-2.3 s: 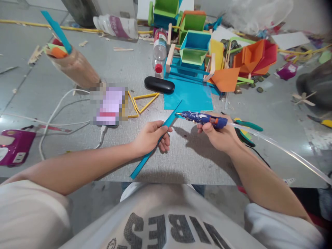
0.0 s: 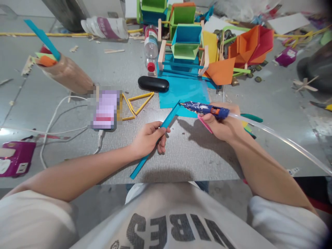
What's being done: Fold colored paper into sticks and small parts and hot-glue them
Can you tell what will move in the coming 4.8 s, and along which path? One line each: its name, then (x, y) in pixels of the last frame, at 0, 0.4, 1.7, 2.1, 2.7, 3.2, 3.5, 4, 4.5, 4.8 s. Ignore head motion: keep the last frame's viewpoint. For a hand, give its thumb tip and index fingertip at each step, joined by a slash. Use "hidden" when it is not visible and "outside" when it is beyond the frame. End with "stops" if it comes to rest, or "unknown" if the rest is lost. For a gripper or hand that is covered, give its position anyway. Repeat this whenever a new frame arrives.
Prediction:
long folded blue paper strip: (157, 141) (157, 141) (157, 140) (156, 142) (157, 144) (160, 149) stops
blue hot glue gun: (207, 110) (209, 111) hidden (272, 102) (277, 108) stops
left hand: (171, 128)/(168, 132) (171, 128)/(169, 132) (172, 129)/(169, 132) (169, 125)/(169, 132) (170, 127)/(170, 138) (176, 138)/(176, 144) stops

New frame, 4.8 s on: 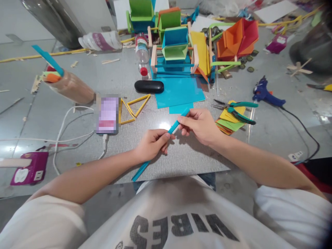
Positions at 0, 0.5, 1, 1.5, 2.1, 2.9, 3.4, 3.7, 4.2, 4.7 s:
long folded blue paper strip: (162, 144) (162, 144) (162, 144) (166, 150) (164, 146) (160, 148) (170, 138) (175, 128) (168, 120) (168, 118)
left hand: (174, 133)/(175, 140) (174, 133)/(173, 141) (174, 133)/(170, 144) (171, 144)/(176, 151) (171, 138)/(174, 148) (174, 135)/(171, 146) (172, 141)/(181, 141) (172, 138)/(177, 139) (166, 131)/(171, 132) (166, 131)/(170, 132)
right hand: (173, 119)/(182, 123) (169, 125)/(178, 127) (168, 129)/(175, 129) (184, 130)/(183, 124) (217, 84)/(210, 108) (172, 122)/(175, 125) (179, 112)/(182, 116) (196, 94)/(190, 104) (191, 100)/(188, 93) (192, 108)/(182, 99)

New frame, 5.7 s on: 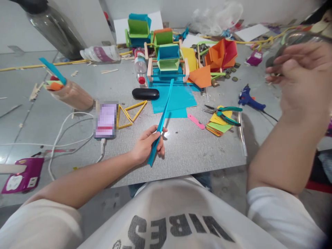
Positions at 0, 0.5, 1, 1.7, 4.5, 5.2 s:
blue hot glue gun: (248, 99) (249, 93) (229, 102) (192, 118) (197, 110) (197, 108)
right hand: (278, 61)/(280, 49) (250, 98)/(249, 94) unknown

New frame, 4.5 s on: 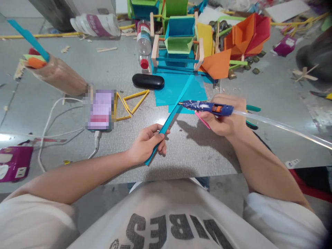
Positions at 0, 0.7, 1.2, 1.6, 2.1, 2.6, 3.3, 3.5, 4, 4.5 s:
long folded blue paper strip: (171, 118) (170, 119) (173, 117) (186, 122) (162, 151) (155, 161) (166, 144) (170, 139) (179, 126) (201, 107)
blue hot glue gun: (209, 107) (209, 105) (222, 93) (234, 82) (200, 106) (190, 110) (207, 95) (210, 92) (225, 83) (268, 69)
left hand: (169, 133)/(169, 134) (167, 133)/(168, 134) (163, 128)/(169, 134) (174, 139)/(173, 143) (176, 138)/(177, 144) (179, 138)/(175, 144) (176, 140)/(172, 144) (176, 141)/(172, 145) (170, 138)/(173, 138) (165, 132)/(168, 132)

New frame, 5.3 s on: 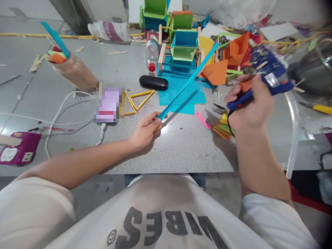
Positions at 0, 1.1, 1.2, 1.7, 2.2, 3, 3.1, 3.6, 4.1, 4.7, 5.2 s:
long folded blue paper strip: (188, 84) (199, 87) (198, 88) (195, 93) (197, 90) (192, 90) (192, 90) (190, 91) (188, 93) (187, 94) (186, 92)
blue hot glue gun: (267, 75) (188, 120) (188, 120) (188, 120) (190, 120) (197, 113) (197, 113) (201, 109) (204, 104) (208, 100) (209, 99)
left hand: (165, 120)/(167, 120) (165, 115)/(165, 124) (165, 116)/(166, 124) (165, 116)/(166, 124) (165, 116)/(166, 123) (164, 114)/(165, 123) stops
right hand: (252, 74)/(241, 81) (185, 128)/(186, 131) (184, 128)/(186, 132) (184, 130)/(187, 133) (184, 128)/(193, 132) (192, 120)/(195, 124) (192, 119)/(195, 123) (193, 116)/(200, 120) (196, 110)/(208, 118) (202, 102)/(212, 114) unknown

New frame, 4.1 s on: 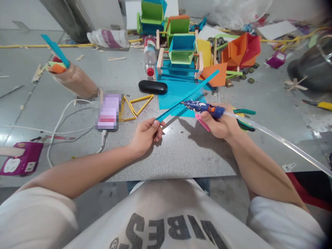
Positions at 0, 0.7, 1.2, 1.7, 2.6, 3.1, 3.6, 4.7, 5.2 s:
long folded blue paper strip: (188, 98) (186, 98) (185, 96) (186, 97) (188, 95) (191, 91) (191, 90) (217, 94) (190, 150)
blue hot glue gun: (204, 108) (209, 103) (210, 102) (212, 101) (207, 107) (262, 97) (317, 87) (265, 117) (265, 117)
left hand: (164, 119)/(164, 127) (164, 119)/(164, 126) (163, 118)/(163, 125) (163, 119)/(163, 126) (163, 118)/(163, 126) (163, 118)/(163, 126) (162, 118)/(163, 126) (165, 128)/(169, 130) (167, 137)/(173, 133)
right hand: (196, 114)/(209, 121) (202, 106)/(213, 117) unknown

